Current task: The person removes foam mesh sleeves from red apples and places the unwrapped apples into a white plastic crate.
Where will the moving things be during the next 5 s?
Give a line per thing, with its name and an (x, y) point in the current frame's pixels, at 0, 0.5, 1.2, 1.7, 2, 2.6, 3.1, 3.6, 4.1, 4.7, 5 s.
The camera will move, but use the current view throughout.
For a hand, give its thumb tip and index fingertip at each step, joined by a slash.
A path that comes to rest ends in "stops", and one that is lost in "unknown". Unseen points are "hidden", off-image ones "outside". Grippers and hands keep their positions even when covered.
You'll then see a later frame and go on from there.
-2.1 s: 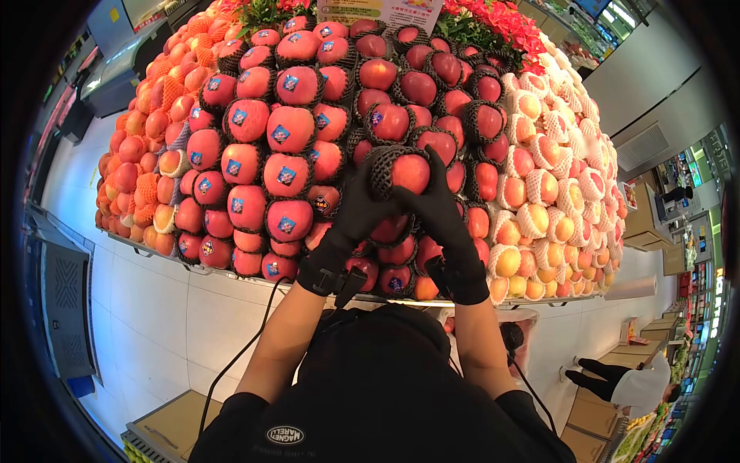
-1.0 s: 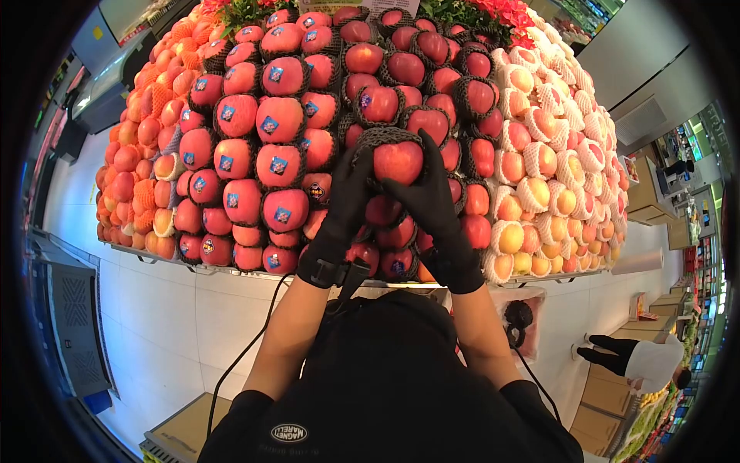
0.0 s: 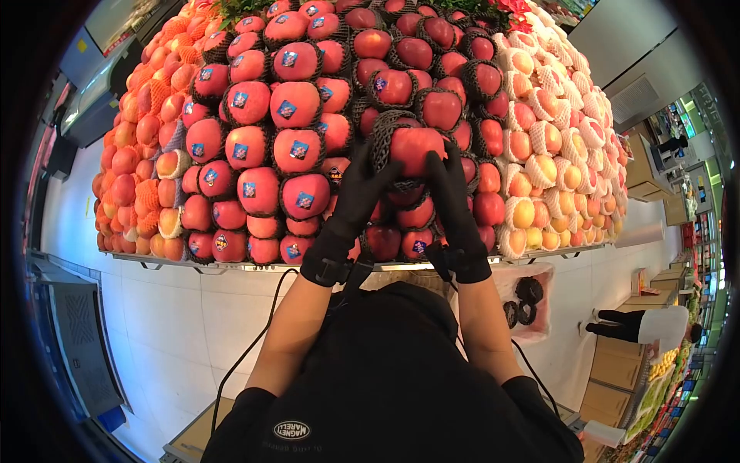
red apple: (416, 152) (403, 162) (394, 161) (389, 162) (389, 157) (391, 163) (388, 165) (404, 175) (376, 169) (417, 191) (465, 217)
black foam mesh sleeve: (383, 141) (366, 146) (365, 147) (364, 143) (378, 129) (402, 126) (420, 136) (441, 150) (457, 177) (463, 217) (496, 244)
left hand: (397, 166)/(389, 139) (370, 172)/(368, 148) (375, 174)/(372, 147) (362, 170)/(362, 146) (358, 166)/(346, 144) (377, 192)/(364, 140) (386, 195)/(371, 149) (399, 206)/(385, 151) (395, 199)/(384, 174) (429, 223)/(427, 192) (468, 238)/(466, 205)
right hand: (421, 157)/(434, 139) (392, 180)/(418, 145) (399, 175)/(417, 143) (412, 183)/(407, 164) (407, 168)/(409, 143) (410, 170)/(423, 147) (416, 169)/(422, 152) (429, 176)/(430, 161) (478, 182)/(462, 170) (484, 219)/(476, 223) (517, 249)/(506, 256)

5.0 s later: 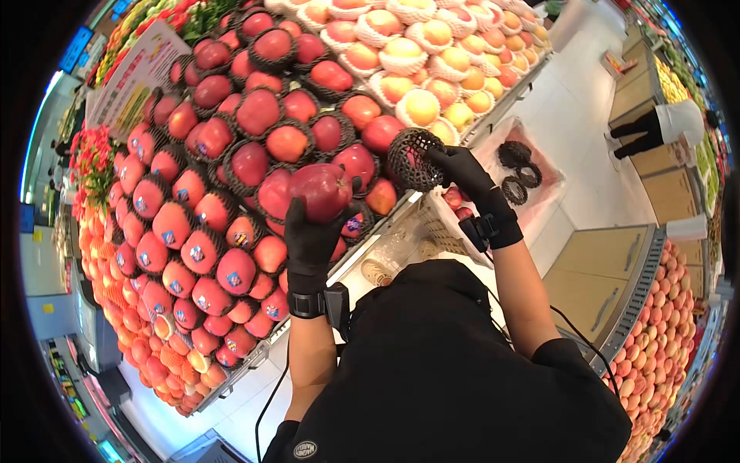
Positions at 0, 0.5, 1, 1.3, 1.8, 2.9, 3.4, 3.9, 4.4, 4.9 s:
red apple: (320, 192) (413, 170) (436, 174) (462, 172) (478, 179) (491, 205) (480, 208) stops
black foam mesh sleeve: (415, 160) (500, 181) (530, 176) stops
left hand: (330, 212)/(320, 176) (407, 189)/(397, 160) (442, 202)/(413, 163) (469, 200)/(443, 149) (472, 204)/(465, 161) (427, 218)/(413, 200) (430, 229)/(415, 213) (429, 228)/(416, 214) (392, 228)/(375, 213) (368, 229)/(354, 221)
right hand: (429, 152)/(429, 165) (508, 185)/(505, 193) (531, 187)/(526, 188) (513, 179)/(504, 180) (477, 196)/(464, 161) (483, 216)/(490, 197) (473, 219)/(480, 203) (474, 217)/(483, 205) (475, 219)/(482, 209) (483, 223)/(487, 223)

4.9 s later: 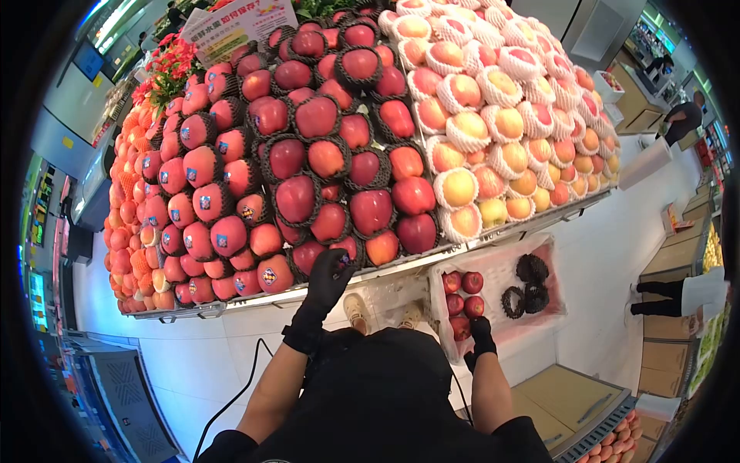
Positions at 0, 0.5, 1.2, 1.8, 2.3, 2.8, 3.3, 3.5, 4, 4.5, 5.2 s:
large dark red apple: (360, 65) (360, 65) (360, 65) (360, 65) (360, 65) (350, 72) (340, 61) (305, 65) (249, 167) (256, 187) (243, 205)
black foam mesh sleeve: (343, 74) (343, 74) (343, 74) (343, 74) (343, 74) (348, 75) (341, 62) (308, 63) (247, 169) (242, 186) (231, 209)
left hand: (352, 269)/(344, 255) (285, 236)/(273, 217) (282, 223)/(265, 193) (288, 223)/(261, 193) (296, 223)/(267, 193) (291, 227)/(264, 203) (259, 221)/(244, 204) (245, 202)/(232, 186) (240, 184)/(233, 156) (235, 209)/(247, 191) (223, 242)/(224, 204)
right hand: (468, 317)/(472, 319) (458, 309)/(459, 313) (356, 192)/(356, 195) (319, 198)/(321, 186) (360, 111)/(354, 65) (342, 81)/(327, 54) (330, 73)/(328, 40) (292, 87)/(286, 45) (246, 195)/(224, 145) (239, 195)/(258, 166) (243, 197)/(247, 180)

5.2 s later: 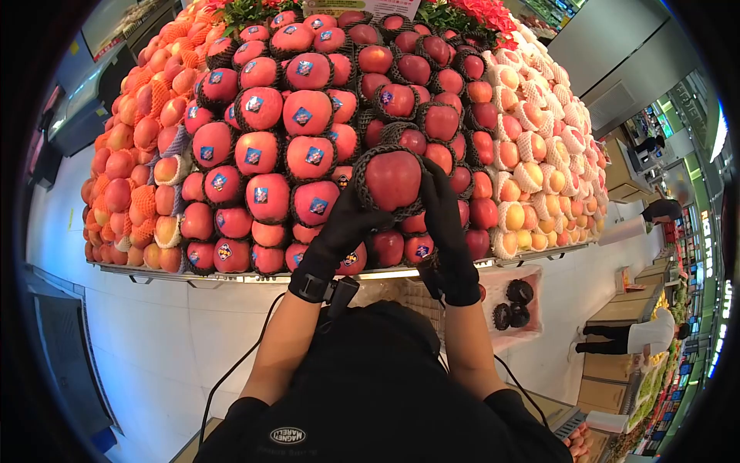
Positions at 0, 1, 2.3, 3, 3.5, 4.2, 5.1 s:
large dark red apple: (393, 179) (400, 180) (402, 183) (426, 176) (434, 188) (451, 197) (531, 211)
black foam mesh sleeve: (364, 177) (369, 174) (360, 168) (385, 214) (399, 197) (418, 245) (422, 231)
left hand: (394, 213)/(385, 171) (393, 209)/(382, 163) (360, 185)/(356, 175) (387, 198)/(386, 182) (430, 215)/(404, 170) (405, 201)/(414, 196) (414, 202)/(421, 197)
right hand: (426, 176)/(421, 159) (379, 205)/(417, 154) (404, 195)/(417, 169) (402, 203)/(452, 154) (426, 226)/(455, 166) (470, 237)/(484, 180) (507, 223)/(529, 195)

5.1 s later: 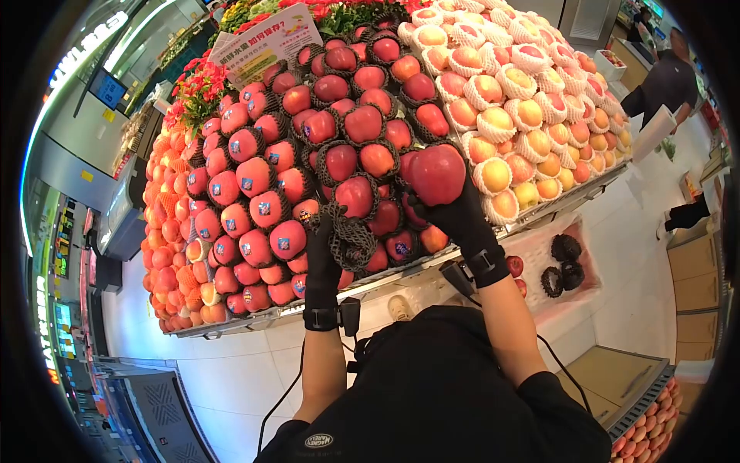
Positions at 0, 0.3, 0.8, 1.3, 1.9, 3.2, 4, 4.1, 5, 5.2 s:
large dark red apple: (437, 175) (442, 160) (497, 180) (553, 203) (594, 234) (580, 287) (545, 300) (544, 301) (539, 307) (539, 307)
black foam mesh sleeve: (349, 238) (350, 243) (344, 243) (364, 246) (391, 245) (409, 272) (406, 279) (403, 280) (410, 271) (426, 265)
left hand: (327, 217)/(341, 208) (333, 223)/(349, 214) (341, 229)/(359, 217) (383, 229)/(398, 221) (431, 231)/(444, 221) (467, 258)/(475, 256) (462, 260)/(472, 258) (458, 260)/(468, 259) (456, 265)/(458, 248) (464, 257)/(464, 243)
right hand: (410, 202)/(439, 156) (413, 192)/(444, 150) (454, 206)/(472, 160) (535, 209)/(510, 176) (561, 243)/(568, 204) (568, 284)/(574, 280) (526, 306)/(542, 295) (524, 309)/(540, 296) (526, 292)/(535, 284) (534, 263)/(528, 258)

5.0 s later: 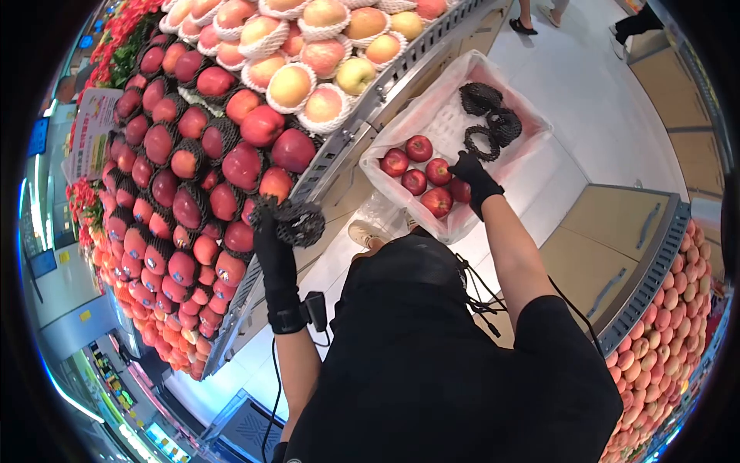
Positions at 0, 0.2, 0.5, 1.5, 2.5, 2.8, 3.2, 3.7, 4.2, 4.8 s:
black foam mesh sleeve: (296, 222) (315, 203) (325, 200) (467, 112) (467, 112) (467, 112) (467, 112) (467, 112) (467, 112) hidden
left hand: (279, 219)/(274, 199) (286, 203)/(283, 186) (293, 192)/(300, 182) (267, 209)/(280, 197) (211, 246)/(217, 241) (200, 250)/(192, 245) (194, 241)/(182, 238) (200, 237)/(178, 231) (189, 234)/(172, 225) (176, 222)/(154, 219)
right hand: (446, 173)/(457, 156) (398, 151)/(396, 145) (332, 199)/(330, 171) (477, 115)/(486, 111) (402, 97)/(410, 115) (350, 100)/(356, 117) (275, 132)/(275, 136) (213, 185)/(212, 187) (183, 193)/(190, 190) (177, 204)/(176, 193)

